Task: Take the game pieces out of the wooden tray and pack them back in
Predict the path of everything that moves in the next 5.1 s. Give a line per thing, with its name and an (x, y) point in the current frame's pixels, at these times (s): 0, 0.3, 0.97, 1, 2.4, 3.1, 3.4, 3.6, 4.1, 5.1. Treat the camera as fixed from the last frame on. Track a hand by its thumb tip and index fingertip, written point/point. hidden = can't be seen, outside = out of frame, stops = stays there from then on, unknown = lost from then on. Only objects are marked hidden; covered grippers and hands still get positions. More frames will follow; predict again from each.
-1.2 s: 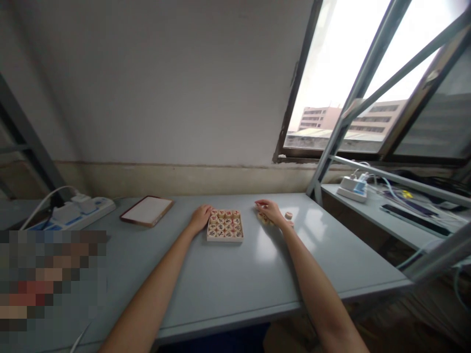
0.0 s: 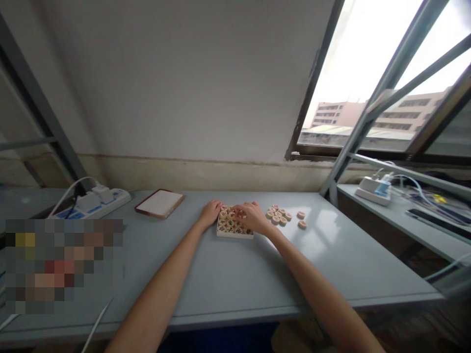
round wooden chess piece: hidden hidden (277, 207) (277, 206) (246, 210) (246, 210) (246, 210) (246, 210) hidden hidden
round wooden chess piece: hidden hidden hidden hidden hidden hidden (265, 210) (256, 205) (248, 213) (246, 215)
right hand: (235, 218)/(232, 210) (234, 218)/(232, 210) (274, 206)/(275, 205) (274, 206)/(275, 206) (241, 219)/(240, 211) (251, 212)/(250, 201) (264, 211)/(264, 208) (253, 207)/(254, 206) (248, 220)/(246, 211) (265, 221)/(263, 217)

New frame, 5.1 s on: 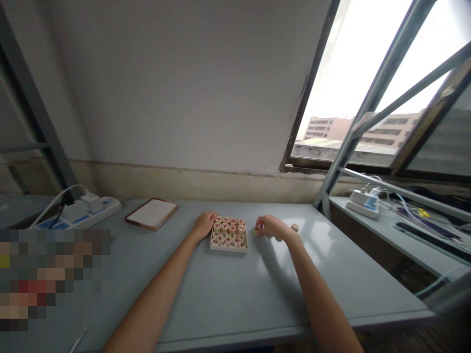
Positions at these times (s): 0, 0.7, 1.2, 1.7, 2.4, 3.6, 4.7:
round wooden chess piece: (258, 230) (223, 231) (224, 229) hidden hidden hidden hidden
round wooden chess piece: hidden (268, 233) (268, 233) (267, 231) (226, 231) hidden hidden
round wooden chess piece: hidden hidden hidden hidden (275, 228) (280, 230) (237, 233)
right hand: (260, 234)/(258, 230) (219, 238)/(218, 224) (220, 236)/(222, 234) (270, 235)/(267, 231) (227, 239)/(223, 231) (281, 225)/(283, 225) (238, 240)/(239, 237)

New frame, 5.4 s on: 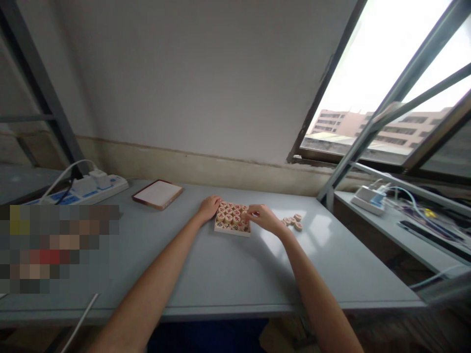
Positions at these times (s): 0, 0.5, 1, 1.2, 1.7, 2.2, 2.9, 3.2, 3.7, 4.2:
round wooden chess piece: (281, 223) (281, 223) (280, 221) (273, 220) (247, 214) (247, 215) stops
right hand: (244, 214)/(246, 221) (282, 225)/(279, 221) (281, 226)/(275, 217) (273, 220)/(272, 218) (249, 222)/(248, 211) (250, 223)/(247, 211) (249, 225)/(244, 216) (245, 223)/(242, 214) (246, 223)/(240, 207) (287, 216)/(286, 211)

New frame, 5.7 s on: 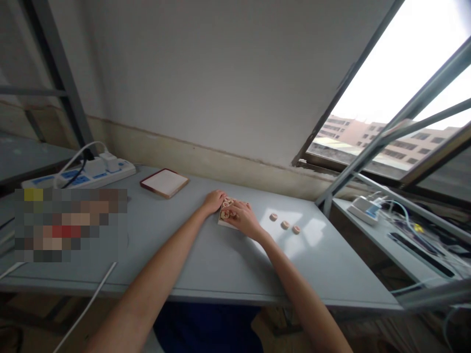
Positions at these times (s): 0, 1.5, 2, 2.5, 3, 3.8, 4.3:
round wooden chess piece: (273, 217) (274, 217) (239, 218) hidden hidden hidden hidden
round wooden chess piece: (285, 225) (285, 225) (285, 225) (285, 225) (274, 221) (249, 220) hidden
right hand: (224, 219)/(223, 212) (271, 215)/(270, 214) (238, 224)/(235, 215) (247, 216)/(248, 217) (272, 219)/(274, 219) (246, 220)/(247, 223) (301, 228)/(305, 227)

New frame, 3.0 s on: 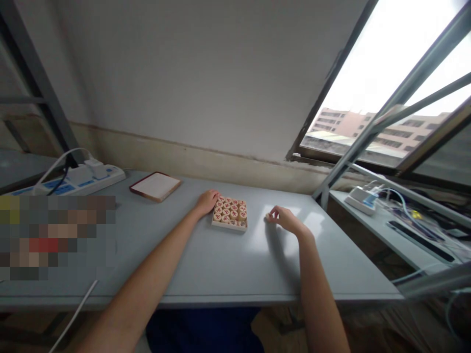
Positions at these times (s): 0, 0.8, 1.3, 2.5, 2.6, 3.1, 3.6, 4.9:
round wooden chess piece: (269, 218) (241, 219) hidden hidden hidden hidden hidden hidden
round wooden chess piece: (293, 225) (293, 225) (297, 227) (246, 220) (243, 219) stops
left hand: (218, 194)/(220, 198) (218, 195)/(220, 199) (218, 195)/(220, 199) (219, 195)/(219, 199) (219, 195)/(220, 199) (218, 195)/(220, 199) (217, 193)/(219, 198) (161, 188)/(168, 188)
right hand: (268, 216)/(270, 216) (239, 219)/(241, 222) (298, 223)/(302, 222) (247, 226)/(248, 217) (246, 227)/(246, 218) (250, 230)/(242, 223) (248, 199)/(245, 199) (252, 206)/(245, 208)

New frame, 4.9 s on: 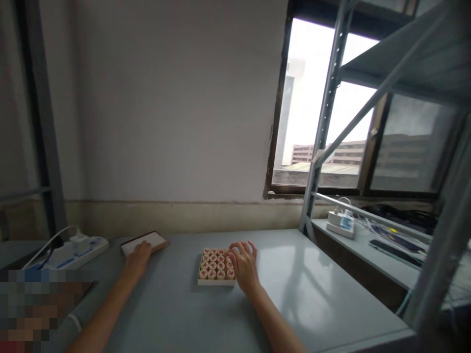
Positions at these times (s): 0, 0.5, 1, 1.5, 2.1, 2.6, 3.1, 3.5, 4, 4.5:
printed cardboard box lid with white inside: (144, 245) (213, 292) (195, 312) (218, 265) (219, 265) (218, 264) (215, 250) (217, 245) (169, 219) (158, 231)
left hand: (147, 251)/(154, 250) (211, 234)/(208, 238) (178, 237)/(183, 234) (188, 233)/(192, 233) (205, 259)/(201, 246) (203, 255)/(203, 240) (200, 248)/(192, 238) (207, 244)/(205, 238) (176, 233)/(171, 227) (185, 240)/(191, 235)
right hand: (234, 252)/(228, 256) (229, 260)/(235, 241) (208, 273)/(208, 256) (231, 238)/(227, 238) (232, 247)/(226, 248) (233, 250)/(228, 249) (228, 247)/(239, 239) (236, 244)/(245, 240) (241, 242)/(251, 234) (235, 248)/(241, 240)

